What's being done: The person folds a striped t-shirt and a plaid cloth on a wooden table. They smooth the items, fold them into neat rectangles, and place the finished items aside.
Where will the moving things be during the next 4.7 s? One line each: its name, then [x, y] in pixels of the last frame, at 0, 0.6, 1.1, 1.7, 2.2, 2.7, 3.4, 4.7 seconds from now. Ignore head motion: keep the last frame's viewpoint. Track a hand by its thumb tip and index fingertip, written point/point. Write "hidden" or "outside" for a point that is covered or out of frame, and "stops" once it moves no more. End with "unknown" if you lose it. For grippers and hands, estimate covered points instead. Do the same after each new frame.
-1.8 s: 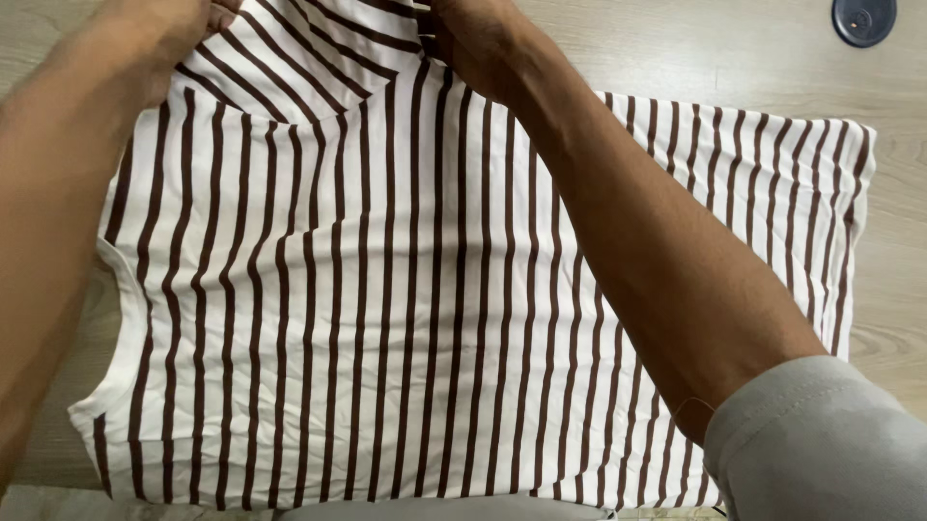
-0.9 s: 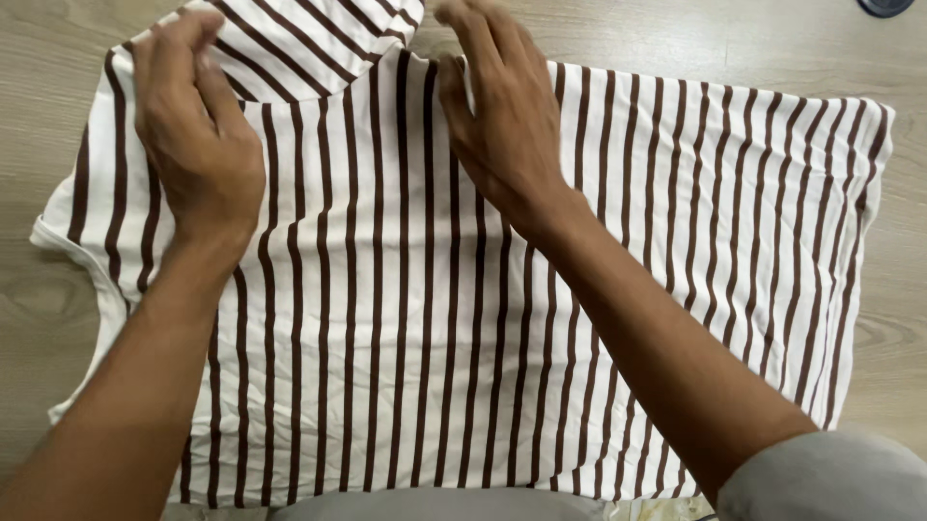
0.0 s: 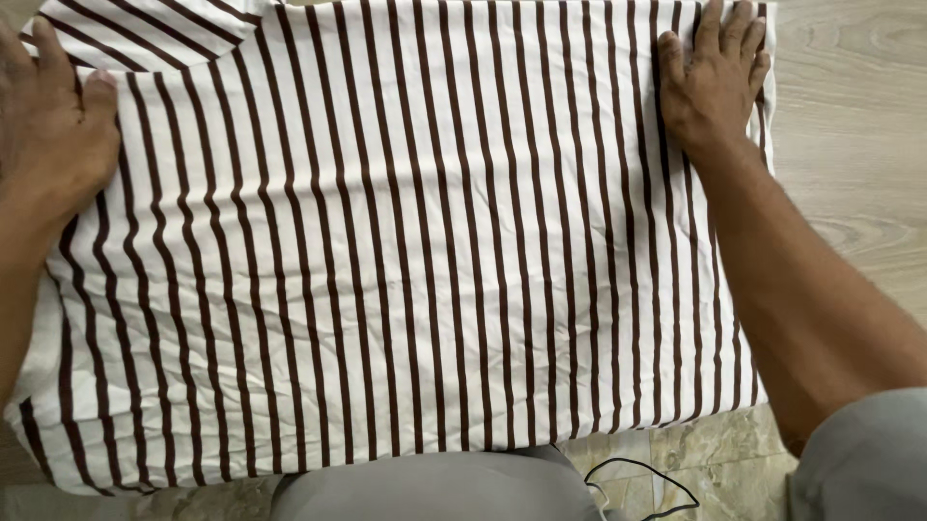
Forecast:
right hand: [652, 33]/outside [670, 32]/outside [623, 110]/[657, 51] [683, 39]/outside [705, 54]/[756, 11] [571, 235]/[610, 173] [718, 316]/[765, 272] [691, 290]/[717, 228]

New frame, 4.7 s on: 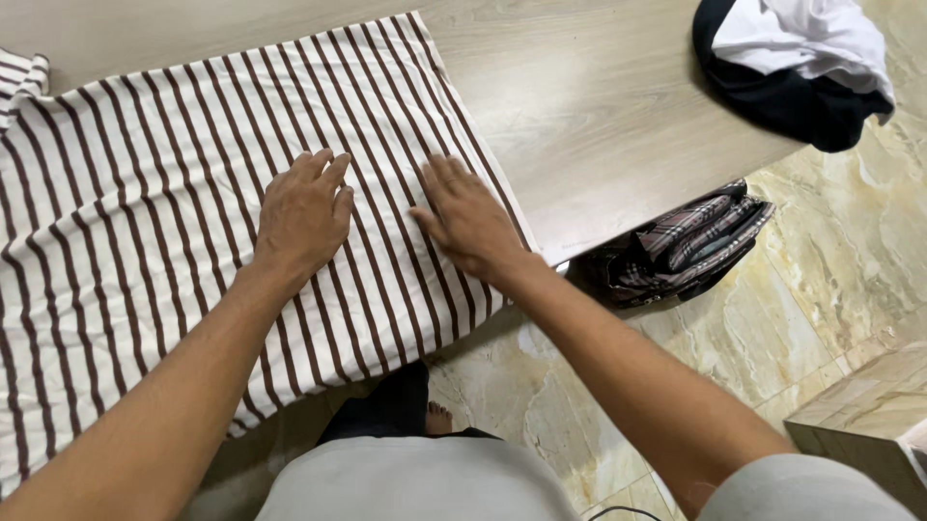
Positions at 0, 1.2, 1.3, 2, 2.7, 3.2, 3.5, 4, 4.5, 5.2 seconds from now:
left hand: [348, 190]/[340, 158] [331, 134]/[309, 95] [331, 131]/[310, 94] [276, 244]/[231, 214] [235, 400]/[178, 368] outside outside outside outside outside
right hand: [419, 210]/[437, 164] [361, 80]/[355, 45] [386, 56]/[388, 20] [453, 172]/[465, 134] [451, 308]/[448, 254] [433, 288]/[459, 240] [283, 369]/[283, 305] [243, 332]/[247, 283] [100, 286]/[105, 232] [88, 207]/[81, 165]

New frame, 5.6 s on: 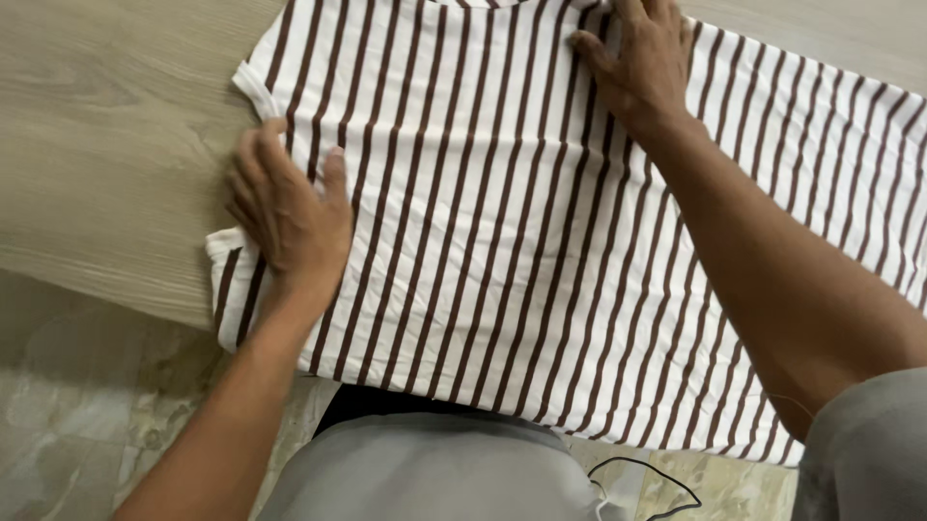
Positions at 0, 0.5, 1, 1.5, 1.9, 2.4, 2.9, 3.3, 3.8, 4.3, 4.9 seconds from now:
left hand: [337, 154]/[278, 119] [342, 166]/[281, 117] [395, 62]/outside [498, 100]/[498, 87] [477, 147]/[465, 72] [481, 201]/[486, 130] [483, 207]/[485, 145] [422, 157]/[408, 87] [420, 155]/[406, 88] [583, 151]/[591, 95] [582, 167]/[593, 101]
right hand: [585, 34]/outside [640, 4]/outside [680, 125]/[726, 79] [560, 112]/[563, 70] [559, 74]/[576, 7] [481, 68]/[468, 17] [445, 24]/[447, 18] [362, 26]/outside outside [729, 66]/[754, 37] [799, 134]/[825, 81]

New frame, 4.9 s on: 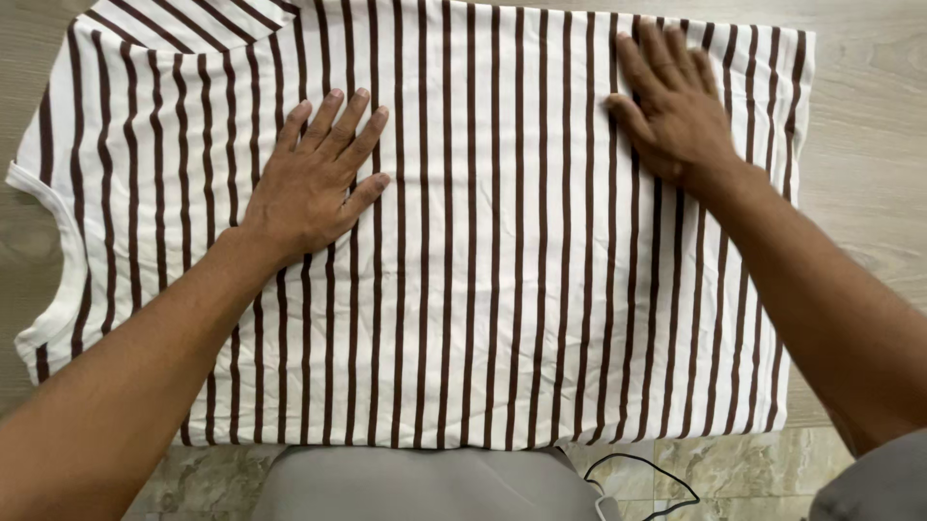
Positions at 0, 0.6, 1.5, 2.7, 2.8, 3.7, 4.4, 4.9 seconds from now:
white t-shirt with brown stripes: [420, 224] [420, 224] [420, 224] [400, 273] [399, 281] [406, 287] [404, 184] [412, 191]
left hand: [383, 182]/[380, 113] [382, 181]/[377, 109] [417, 365]/[395, 291] [174, 445]/[176, 415] [169, 463]/[175, 431] [95, 496]/[80, 487] [79, 291]/[85, 282] [115, 301]/[116, 292]
right hand: [609, 92]/[627, 30] [744, 87]/[793, 43] [549, 390]/[567, 336] [720, 409]/[716, 398] [723, 425]/[719, 414] [788, 468]/[808, 459] [834, 298]/[821, 302] [767, 319]/[785, 322]

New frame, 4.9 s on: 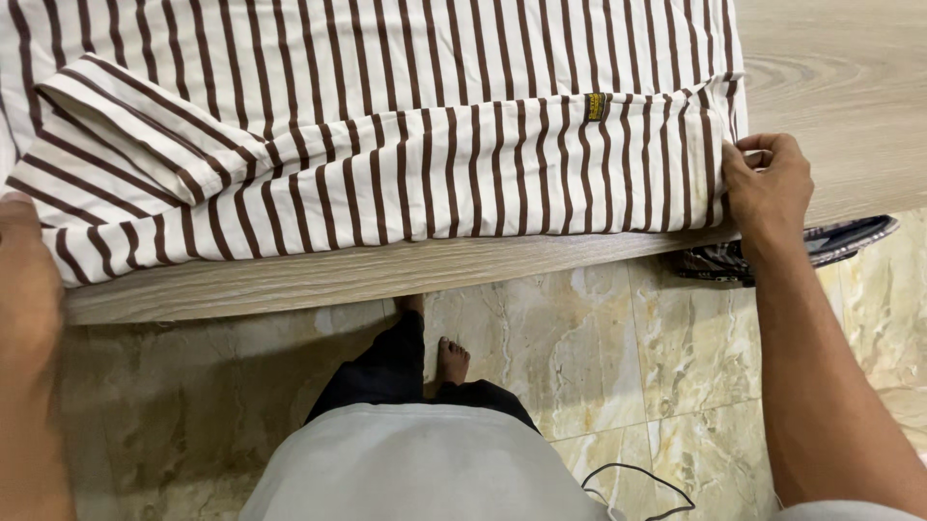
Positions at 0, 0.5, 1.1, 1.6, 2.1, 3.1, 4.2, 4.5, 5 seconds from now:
white t-shirt with brown stripes: [369, 80] [364, 82] [373, 80] [406, 62] [420, 41] [399, 69] [430, 146] [398, 130] [389, 145]
left hand: [54, 213]/[55, 207] [49, 242]/[44, 233] [103, 263]/[83, 252] [412, 112]/[413, 80] [478, 138]/[461, 102] [311, 191]/[288, 156] [356, 314]/[359, 288] [296, 324]/[226, 323] [262, 253]/[205, 242]
right hand: [727, 146]/[743, 149] [722, 165]/[756, 159] [744, 177]/[758, 172] [710, 195]/[717, 194] [712, 172]/[759, 151] [656, 152]/[675, 98] [744, 278]/[736, 247] [733, 259]/[727, 232] [696, 228]/[703, 217]

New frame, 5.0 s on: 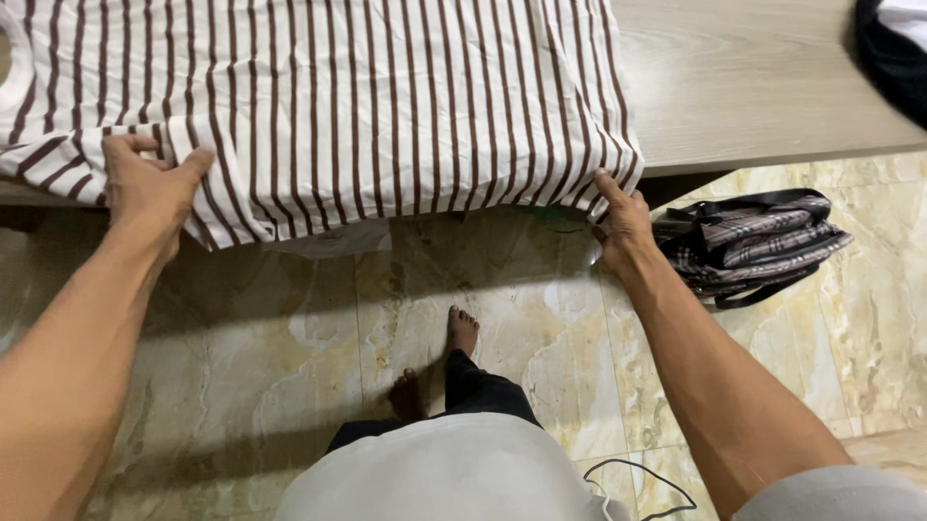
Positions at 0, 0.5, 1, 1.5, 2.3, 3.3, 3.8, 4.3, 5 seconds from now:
white t-shirt with brown stripes: [319, 75] [320, 114] [314, 94] [326, 96] [332, 120] [316, 108] [328, 112] [318, 109] [319, 67]
left hand: [206, 159]/[161, 148] [156, 334]/[169, 317] [96, 240]/[57, 241] [99, 219]/[93, 231] [240, 225]/[269, 233] [223, 254]/[245, 246] [197, 264]/[221, 239] [195, 264]/[219, 250] [20, 126]/[40, 128]
right hand: [597, 175]/[616, 180] [598, 190]/[602, 189] [607, 193]/[622, 191] [601, 202]/[608, 213] [512, 203]/[508, 202] [624, 201]/[604, 201] [630, 207]/[626, 203] [618, 216]/[614, 225] [663, 104]/[668, 119]

